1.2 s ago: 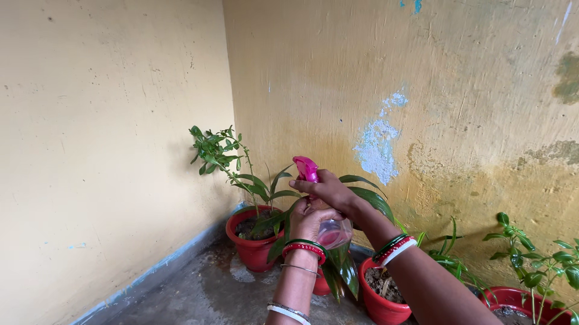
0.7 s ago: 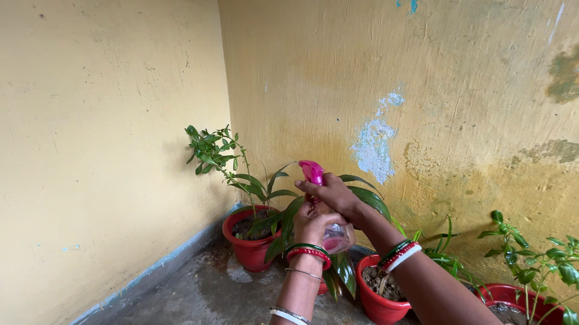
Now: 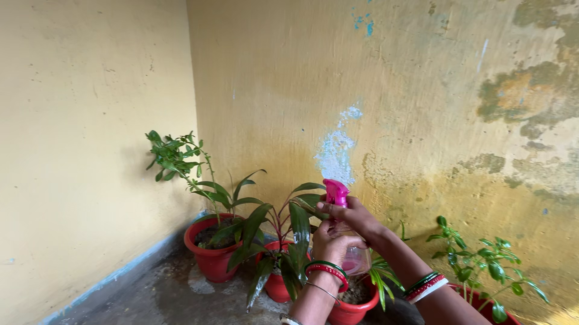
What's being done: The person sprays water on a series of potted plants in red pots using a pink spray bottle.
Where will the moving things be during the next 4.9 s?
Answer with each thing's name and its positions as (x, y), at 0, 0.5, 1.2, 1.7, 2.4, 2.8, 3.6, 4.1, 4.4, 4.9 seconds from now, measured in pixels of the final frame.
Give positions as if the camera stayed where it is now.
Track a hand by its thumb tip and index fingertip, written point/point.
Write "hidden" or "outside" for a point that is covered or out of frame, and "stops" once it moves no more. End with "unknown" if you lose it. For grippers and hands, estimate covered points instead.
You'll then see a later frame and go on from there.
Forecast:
clear spray bottle with pink nozzle: (346, 230) (374, 239) (432, 288) (449, 318) outside outside outside outside outside outside
left hand: (363, 242)/(345, 219) (393, 248)/(369, 223) (458, 306)/(427, 273) outside/(448, 303) outside/(485, 322) outside outside outside outside outside
right hand: (322, 205)/(327, 206) (343, 213)/(347, 215) (402, 255)/(409, 255) (417, 282)/(428, 289) (465, 291)/(478, 307) (489, 293)/(506, 309) (521, 307)/outside (534, 317)/outside outside outside

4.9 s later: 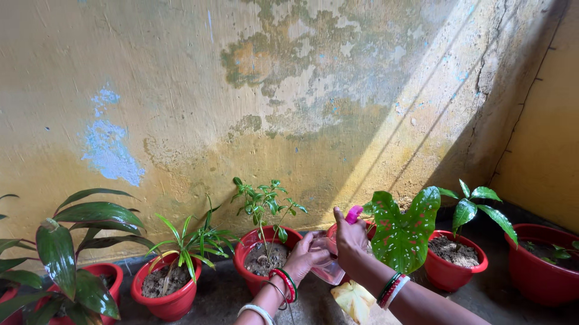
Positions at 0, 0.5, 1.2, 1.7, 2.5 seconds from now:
clear spray bottle with pink nozzle: (337, 247) (334, 245) (408, 207) (485, 226) (495, 247)
left hand: (329, 251)/(327, 234) (328, 248)/(323, 233) (416, 224)/(416, 197) (499, 250)/(478, 217) (507, 258)/(479, 245)
right hand: (337, 210)/(351, 225) (336, 207)/(342, 229) (399, 167)/(402, 177) (473, 188)/(476, 200) (491, 218)/(490, 229)

